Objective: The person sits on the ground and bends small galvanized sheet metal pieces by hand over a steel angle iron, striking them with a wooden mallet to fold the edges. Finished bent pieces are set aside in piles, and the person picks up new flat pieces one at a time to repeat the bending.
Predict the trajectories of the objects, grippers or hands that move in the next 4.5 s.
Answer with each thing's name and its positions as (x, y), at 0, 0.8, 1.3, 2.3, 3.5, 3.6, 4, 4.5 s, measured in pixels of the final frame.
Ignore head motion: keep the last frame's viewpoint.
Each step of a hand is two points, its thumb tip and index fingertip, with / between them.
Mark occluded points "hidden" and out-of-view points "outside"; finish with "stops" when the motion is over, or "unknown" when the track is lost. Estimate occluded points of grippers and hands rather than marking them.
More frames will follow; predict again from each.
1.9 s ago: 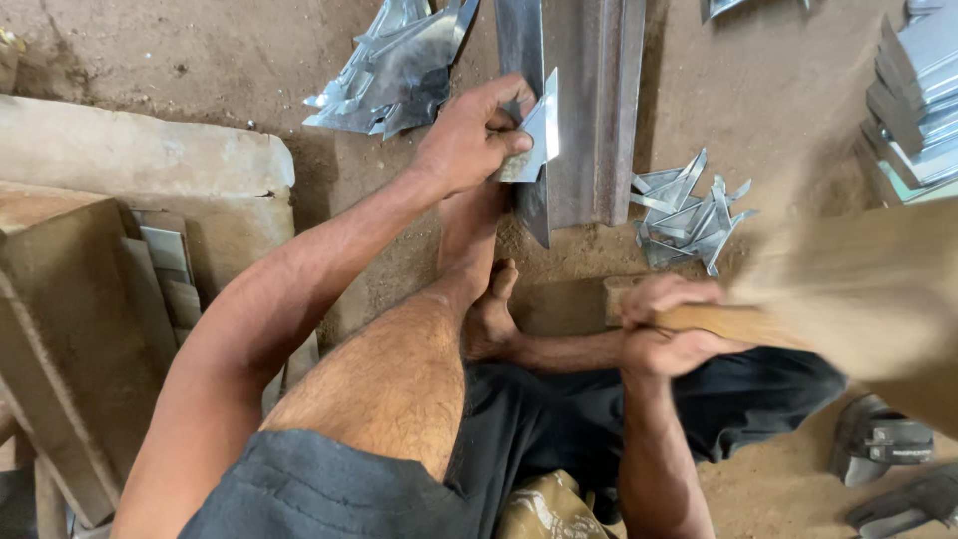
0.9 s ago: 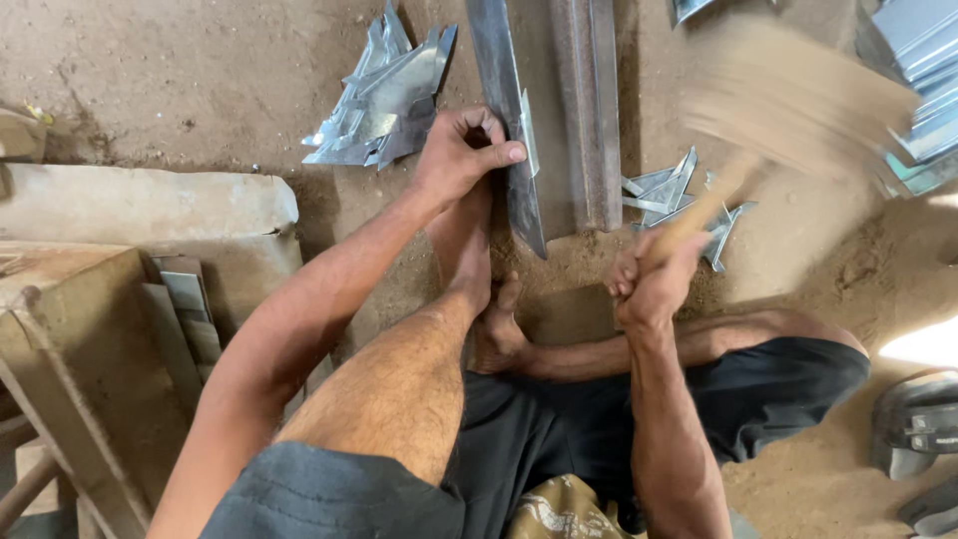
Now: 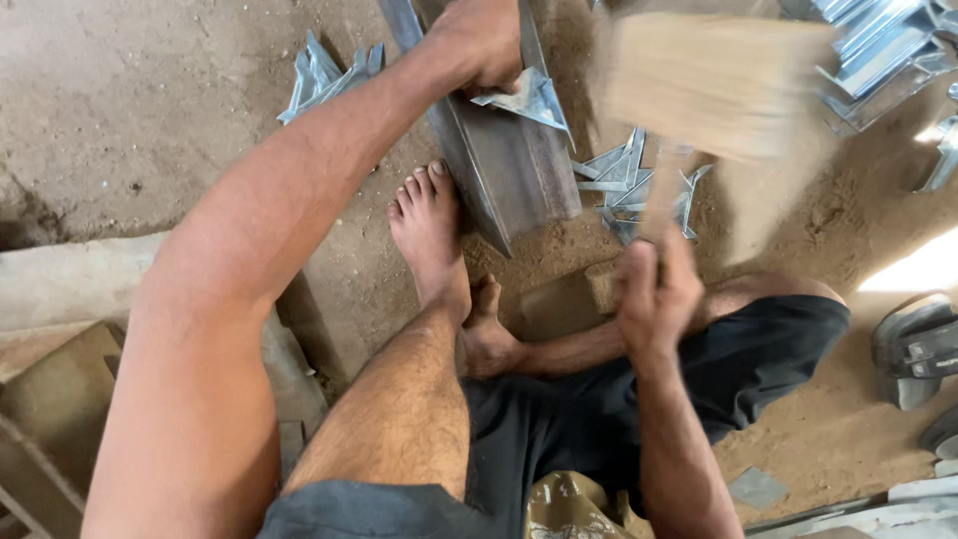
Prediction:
wooden mallet: (707, 85) (685, 112) (632, 174) (701, 176) (643, 103) (806, 123) (839, 146) (903, 161)
triangular galvanized sheet piece: (531, 99) (535, 95) (513, 104) (461, 126) (470, 130) (471, 130) (472, 130) (476, 124)
left hand: (508, 74)/(507, 59) (511, 82)/(505, 59) (547, 279)/(557, 266) (445, 122)/(436, 131) (454, 126)/(443, 138) (453, 124)/(442, 138) (453, 125)/(442, 137) (459, 122)/(448, 134)
right hand: (638, 241)/(643, 214) (623, 254)/(627, 236) (598, 290)/(605, 258) (625, 280)/(626, 283) (630, 239)/(619, 254) (675, 262)/(643, 277) (675, 297)/(658, 297) (683, 242)/(633, 253)

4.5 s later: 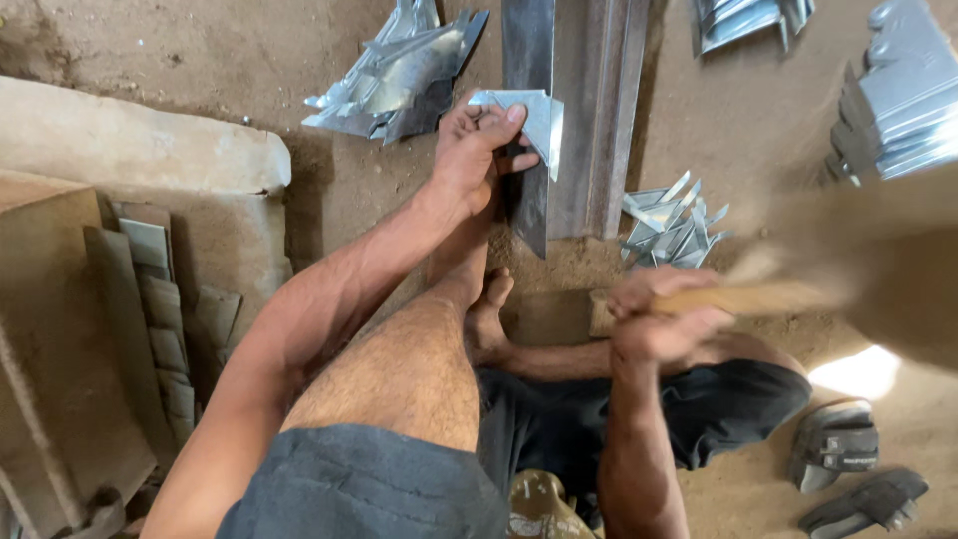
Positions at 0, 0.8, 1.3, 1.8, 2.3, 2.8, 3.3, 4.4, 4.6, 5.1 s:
wooden mallet: (898, 262) (784, 143) (674, 134) (775, 155) (679, 159) (746, 199) (757, 192) (605, 212) (621, 208) (688, 170)
triangular galvanized sheet piece: (533, 120) (533, 119) (530, 111) (630, 127) (600, 166) (612, 143) (611, 141) hidden hidden hidden
triangular galvanized sheet piece: (415, 66) (415, 66) (415, 66) (415, 66) (415, 66) (415, 66) (415, 66) (446, 39) (453, 33) (531, 159)
left hand: (518, 112)/(504, 120) (538, 134)/(512, 95) (541, 127)/(510, 76) (575, 175)/(605, 143) (563, 179)/(570, 164) (564, 184)/(571, 166) (560, 185)/(573, 169) (428, 52)/(433, 8) (420, 40)/(427, 15) (534, 161)/(537, 128)
right hand: (692, 282)/(642, 281) (682, 265)/(623, 264) (645, 238)/(610, 257) (684, 271)/(693, 243) (647, 272)/(664, 258) (653, 272)/(683, 254) (681, 286)/(697, 269) (571, 303)/(590, 282) (577, 298)/(589, 277) (625, 291)/(617, 299)

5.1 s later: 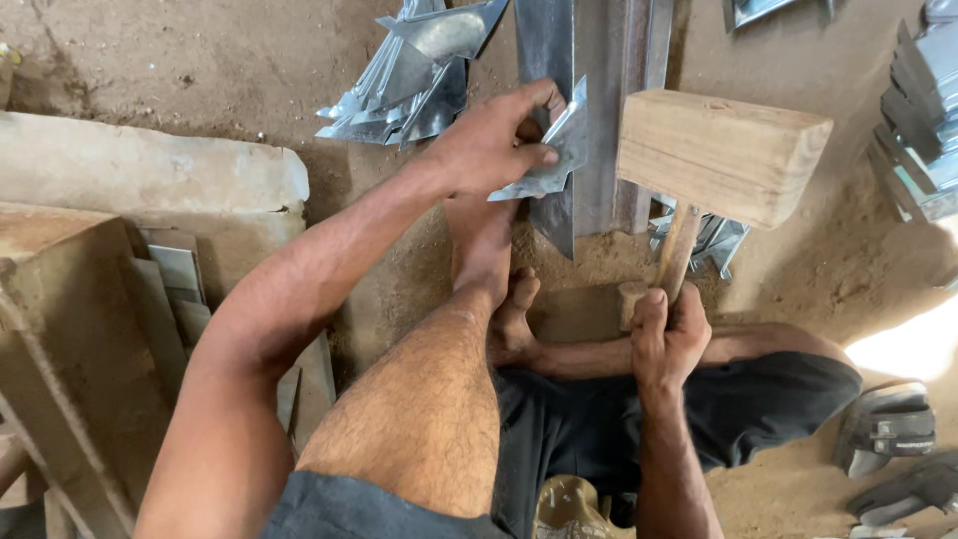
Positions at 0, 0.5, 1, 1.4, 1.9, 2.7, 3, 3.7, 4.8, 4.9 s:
wooden mallet: (721, 154) (841, 226) (781, 134) (665, 120) (867, 139) (788, 105) (753, 124) (773, 110) (701, 189) (701, 189)
triangular galvanized sheet piece: (551, 156) (549, 153) (548, 153) (545, 158) (552, 144) (556, 126) (560, 124) (624, 98) hidden hidden
left hand: (554, 158)/(556, 123) (550, 152)/(554, 127) (549, 153)/(551, 127) (546, 150)/(553, 120) (544, 148)/(540, 127) (559, 143)/(528, 132) (570, 174)/(536, 164) (620, 79)/(607, 65) (614, 239)/(626, 224) (585, 285)/(590, 275)
right hand: (657, 287)/(649, 295) (705, 319)/(676, 307) (690, 279)/(670, 290) (665, 262)/(650, 268) (713, 283)/(670, 300) (702, 242)/(646, 262) (677, 257)/(646, 276) (692, 264)/(677, 255) (655, 319)/(698, 284) (638, 302)/(649, 277)

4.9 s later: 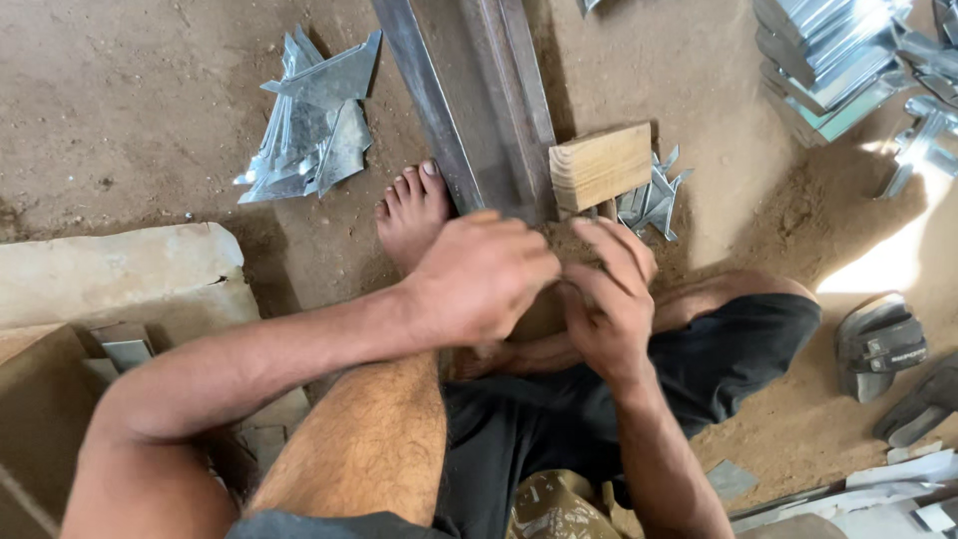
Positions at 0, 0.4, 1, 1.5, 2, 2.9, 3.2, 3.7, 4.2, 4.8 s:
wooden mallet: (602, 166) (602, 166) (637, 165) (634, 149) (712, 177) (695, 60) (876, 298) (774, 138) (681, 76) (637, 100)
triangular galvanized sheet piece: hidden (476, 188) (447, 131) (449, 133) (451, 130) (449, 125) (452, 126) (452, 128) (451, 125) (539, 124)
left hand: (517, 281)/(519, 270) (469, 181)/(458, 180) (428, 132)/(416, 133) (428, 130)/(416, 131) (431, 129)/(420, 131) (435, 121)/(421, 123) (457, 130)/(421, 95) (461, 136)/(422, 99) (472, 138)/(428, 107) (504, 175)/(510, 151)
right hand: (574, 285)/(573, 259) (561, 246)/(582, 215) (597, 270)/(602, 270) (603, 261)/(611, 273) (583, 245)/(591, 258) (630, 219)/(608, 238) (798, 342)/(696, 306) (661, 249)/(597, 259) (611, 222)/(594, 245) (621, 233)/(609, 228)

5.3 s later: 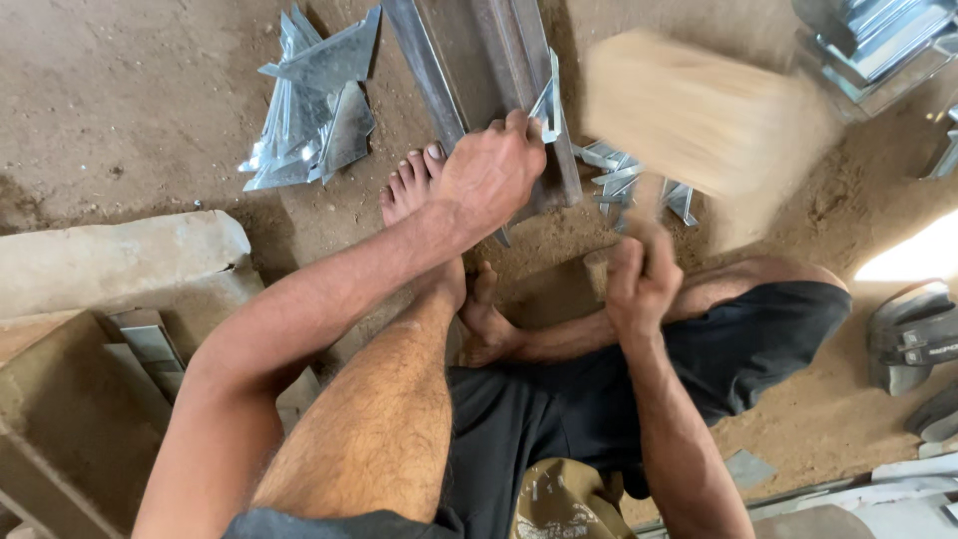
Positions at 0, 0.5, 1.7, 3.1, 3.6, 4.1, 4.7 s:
wooden mallet: (696, 117) (688, 108) (592, 156) (684, 95) (744, 86) (838, 257) (607, 81)
triangular galvanized sheet piece: (329, 60) (329, 60) (332, 38) (463, 151) (462, 154) (473, 146) (470, 128)
left hand: (514, 156)/(515, 135) (514, 161)/(517, 136) (333, 31)/(322, 29) (462, 153)/(460, 129) (464, 151)/(459, 124) (468, 155)/(456, 139) (474, 140)/(450, 140)
right hand: (639, 234)/(633, 223) (632, 231)/(633, 219) (581, 265)/(576, 267) (638, 251)/(625, 264) (653, 256)/(634, 282) (733, 295)/(661, 282) (621, 213)/(596, 244)

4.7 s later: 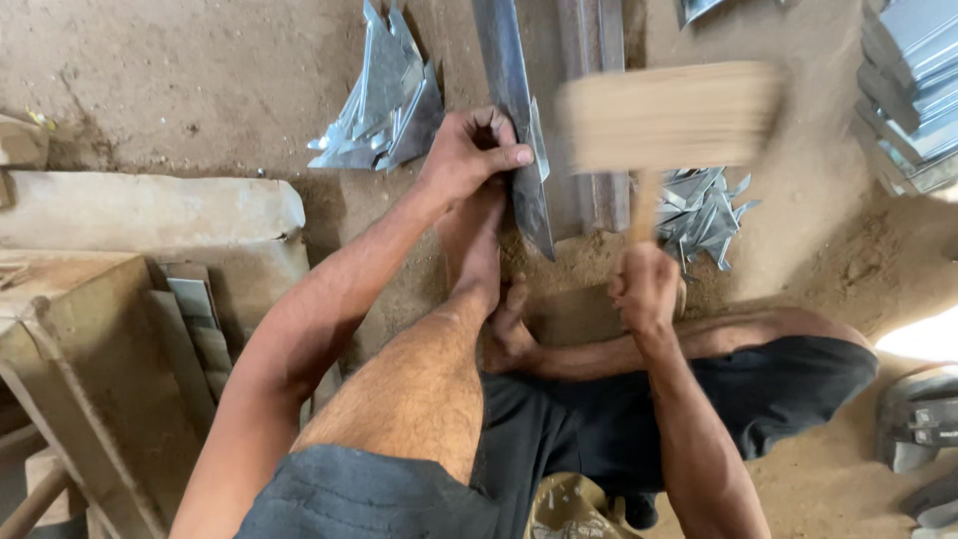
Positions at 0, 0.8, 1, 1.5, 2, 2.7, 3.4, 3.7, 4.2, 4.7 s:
wooden mallet: (669, 120) (792, 120) (778, 121) (770, 144) (682, 164) (673, 197) (748, 190) (768, 216) (714, 147) (858, 131)
triangular galvanized sheet piece: (536, 142) (592, 112) (592, 105) (597, 112) (597, 111) (554, 186) (521, 118) stops
left hand: (535, 154)/(511, 151) (587, 69)/(606, 41) (582, 71)/(602, 41) (581, 77)/(601, 53) (586, 69)/(615, 51) (550, 187)/(537, 175) (504, 115)/(508, 120) stops
right hand: (662, 245)/(632, 271) (706, 276)/(702, 256) (676, 259)/(680, 236) (671, 276)/(671, 253) (654, 284)/(683, 259) (601, 236)/(623, 213) (655, 277)/(659, 266) (654, 301)/(644, 307) (669, 277)/(662, 294) (701, 277)/(664, 293)

